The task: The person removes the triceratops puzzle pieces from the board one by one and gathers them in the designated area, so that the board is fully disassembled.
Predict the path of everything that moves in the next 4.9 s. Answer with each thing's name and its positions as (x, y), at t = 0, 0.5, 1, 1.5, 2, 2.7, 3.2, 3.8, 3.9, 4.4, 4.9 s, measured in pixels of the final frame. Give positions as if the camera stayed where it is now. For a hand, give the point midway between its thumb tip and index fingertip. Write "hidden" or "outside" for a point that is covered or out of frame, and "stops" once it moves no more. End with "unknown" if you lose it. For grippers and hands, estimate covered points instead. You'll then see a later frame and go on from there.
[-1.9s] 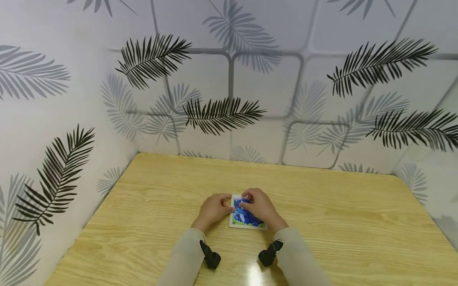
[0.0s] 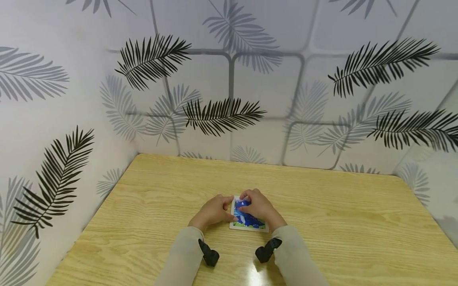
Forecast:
blue and white corner puzzle piece: (240, 203) (240, 203) (240, 203) (240, 202) (240, 201) (244, 201) (276, 200) (282, 204) stops
right hand: (240, 200) (240, 199) (241, 200) (239, 199) (240, 197) (247, 191) (276, 192) (281, 195) (281, 195) (282, 195) (269, 189)

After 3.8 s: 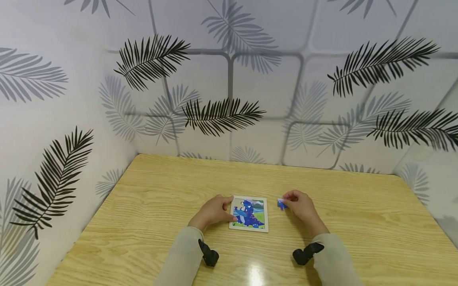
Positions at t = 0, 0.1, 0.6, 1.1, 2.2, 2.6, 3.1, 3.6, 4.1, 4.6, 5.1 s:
blue edge puzzle piece with dinosaur frill: (248, 205) (248, 205) (248, 205) (248, 205) (248, 203) (248, 202) (248, 202) (248, 203) (250, 199) (273, 196) (294, 201)
right hand: (281, 195) (281, 195) (281, 195) (269, 189) (243, 200) (243, 200) (246, 196) (247, 194) (251, 190) (273, 187) (292, 192)

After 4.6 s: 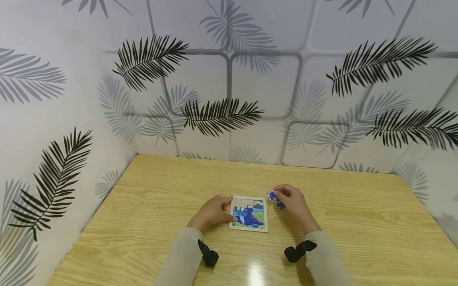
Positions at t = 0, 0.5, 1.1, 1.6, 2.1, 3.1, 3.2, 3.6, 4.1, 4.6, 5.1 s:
blue edge puzzle piece with dinosaur frill: (273, 195) (294, 201) (294, 204) stops
right hand: (272, 187) (291, 192) (290, 195) (293, 194) (293, 193) (274, 191) (269, 191) (258, 196) stops

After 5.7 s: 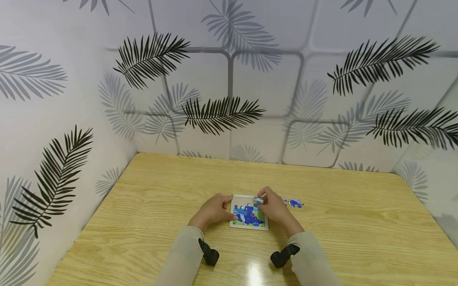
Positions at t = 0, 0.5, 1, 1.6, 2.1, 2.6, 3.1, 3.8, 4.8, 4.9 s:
corner puzzle piece with mountain and sky: (259, 201) (261, 199) (278, 199) (306, 199) (312, 204) (312, 205) (311, 205) hidden (311, 205) (311, 205)
right hand: (257, 197) (260, 193) (275, 191) (301, 191) (308, 196) (308, 197) (308, 196) (292, 191) (245, 200) (243, 201)

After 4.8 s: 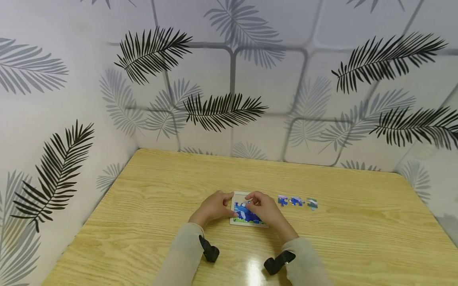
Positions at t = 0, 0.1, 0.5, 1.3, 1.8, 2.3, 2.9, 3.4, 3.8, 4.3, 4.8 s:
light blue edge puzzle piece with dinosaur snout: (240, 208) (240, 208) (240, 208) (240, 208) (240, 208) (249, 202) (281, 208) (284, 212) stops
right hand: (246, 197) (244, 198) (243, 201) (242, 201) (244, 199) (252, 194) (281, 199) stops

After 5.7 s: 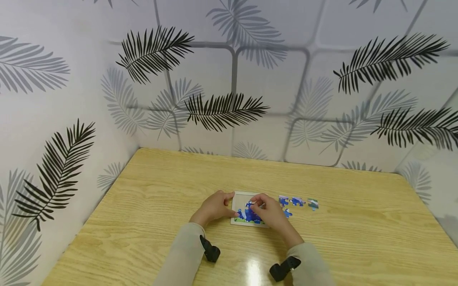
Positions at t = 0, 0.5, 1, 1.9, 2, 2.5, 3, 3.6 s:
dark blue puzzle piece with dinosaur body: (250, 208) (250, 207) (251, 206) (250, 206) (251, 206) (253, 206) (276, 207) (299, 214)
right hand: (250, 199) (250, 200) (249, 201) (250, 199) (251, 198) (254, 197) (276, 196) (297, 203)

